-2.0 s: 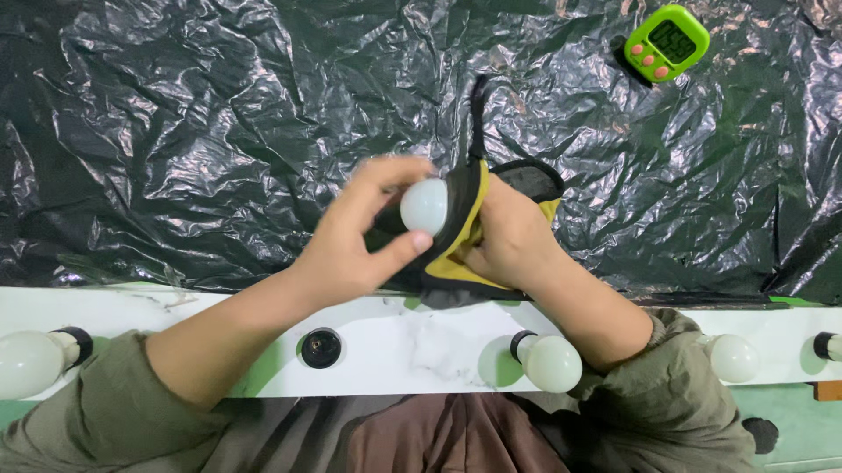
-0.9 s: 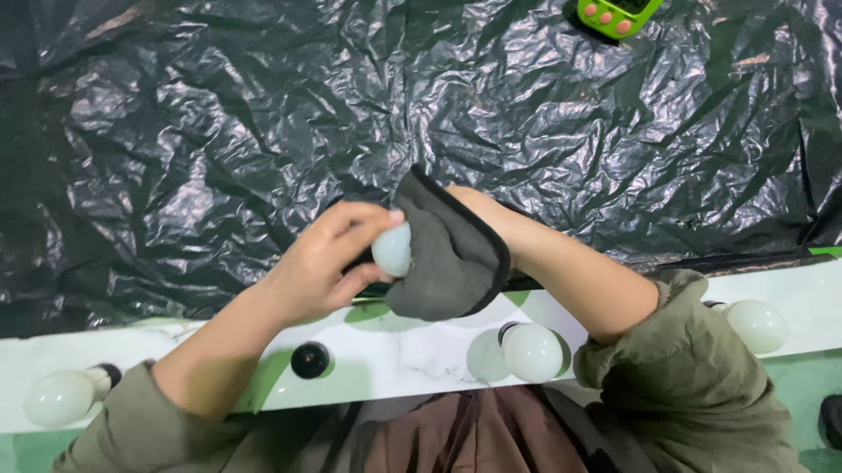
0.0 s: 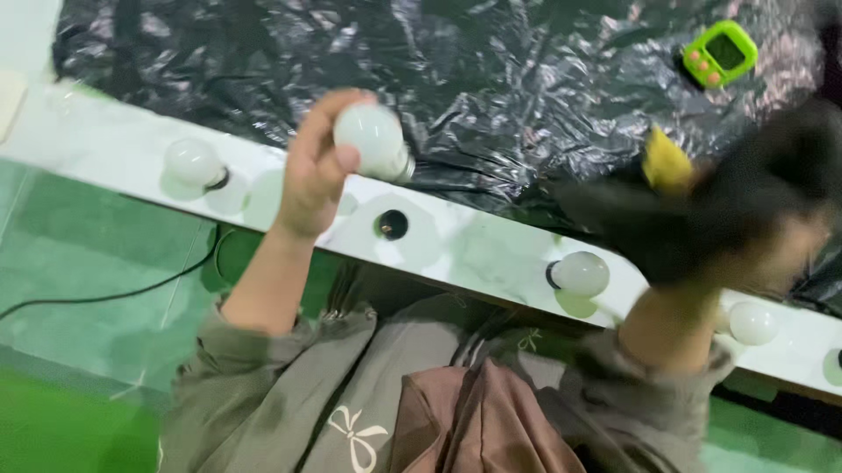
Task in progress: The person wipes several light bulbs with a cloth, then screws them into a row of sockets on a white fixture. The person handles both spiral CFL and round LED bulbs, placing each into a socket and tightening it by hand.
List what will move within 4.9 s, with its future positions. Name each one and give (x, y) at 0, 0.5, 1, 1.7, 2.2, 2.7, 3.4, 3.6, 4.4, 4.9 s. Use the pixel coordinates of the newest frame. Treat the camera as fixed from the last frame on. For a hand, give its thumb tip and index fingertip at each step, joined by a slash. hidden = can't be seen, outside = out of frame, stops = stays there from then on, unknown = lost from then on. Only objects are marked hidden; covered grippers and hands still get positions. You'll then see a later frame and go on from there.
round white LED bulb: (370, 139) (365, 233) (373, 239) (364, 245) (380, 246) (381, 238) (374, 245) stops
yellow and grey cloth: (704, 191) (513, 298) (513, 300) (520, 300) (523, 300) (525, 298) (519, 297) (520, 296) (521, 299) (527, 298)
left hand: (353, 154)/(366, 102) (351, 251)/(356, 204) (371, 270)/(364, 215) (354, 255)/(370, 217) (359, 261)/(371, 217) (363, 265)/(358, 223) (374, 275)/(340, 213) (364, 274)/(338, 206) (371, 274)/(343, 192) (370, 274)/(349, 200)
right hand: (718, 171)/(793, 143) (415, 269)/(415, 231) (406, 279)/(397, 216) (412, 269)/(417, 211) (400, 272)/(398, 227) (409, 269)/(405, 227) (422, 279)/(416, 222) (425, 278)/(419, 220) (424, 285)/(421, 226) (425, 282)/(413, 243)

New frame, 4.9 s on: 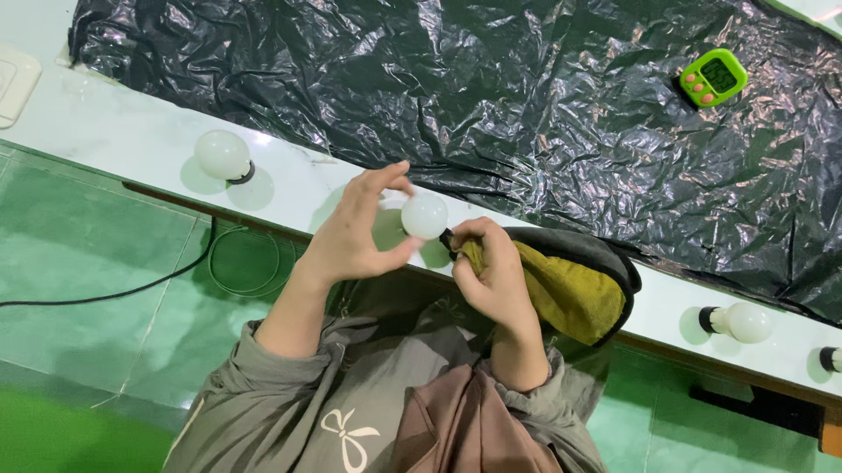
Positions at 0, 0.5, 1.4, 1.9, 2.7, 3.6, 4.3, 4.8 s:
round white LED bulb: (424, 215) (427, 221) (426, 224) (426, 222) (492, 155) stops
yellow and grey cloth: (571, 281) (573, 287) (567, 287) (576, 291) (681, 292) (688, 254) (698, 249) (686, 256)
round white LED bulb: hidden hidden hidden hidden (594, 264) (601, 234) (606, 229) (597, 237)
left hand: (411, 243)/(404, 162) (406, 245)/(407, 167) (431, 262)/(414, 194) (428, 255)/(423, 199) (551, 273)/(556, 260) (589, 249)/(597, 201) (598, 247)/(609, 195) (587, 246)/(592, 211)
right hand: (463, 257)/(458, 215) (463, 263)/(460, 209) (456, 267)/(445, 209) (509, 321)/(497, 303) (625, 288)/(643, 230) (604, 260)/(641, 208) (609, 257)/(641, 210) (602, 257)/(620, 217)

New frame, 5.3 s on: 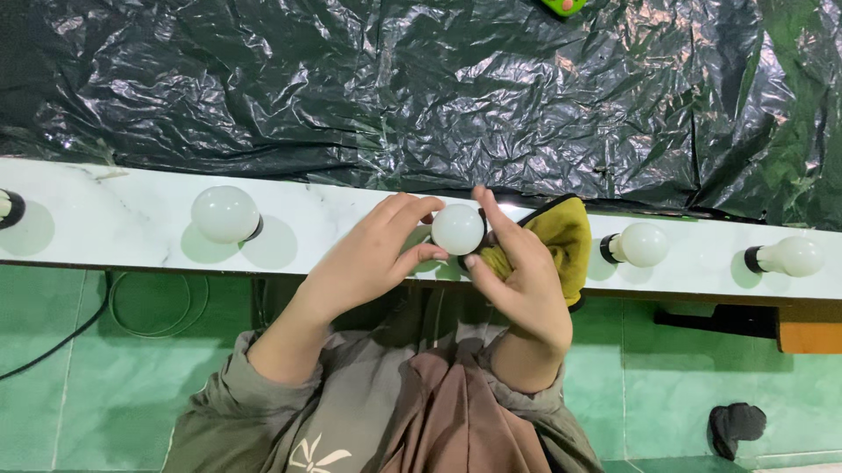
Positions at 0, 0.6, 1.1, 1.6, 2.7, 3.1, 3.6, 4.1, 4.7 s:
yellow and grey cloth: (555, 244) (554, 244) (556, 246) (558, 245) (546, 244) (547, 247) (548, 219) (554, 230) (558, 245)
left hand: (441, 255)/(439, 206) (432, 252)/(441, 202) (420, 258)/(448, 184) (413, 254)/(453, 184) (423, 251)/(438, 217) (426, 254)/(440, 216) (435, 248)/(442, 216) (439, 253)/(442, 216) (441, 258)/(446, 217)
right hand: (470, 264)/(482, 200) (455, 260)/(481, 210) (470, 260)/(494, 193) (457, 265)/(476, 202) (437, 263)/(467, 210) (425, 244)/(480, 208) (449, 258)/(467, 202) (449, 253)/(494, 179) (471, 264)/(531, 186)

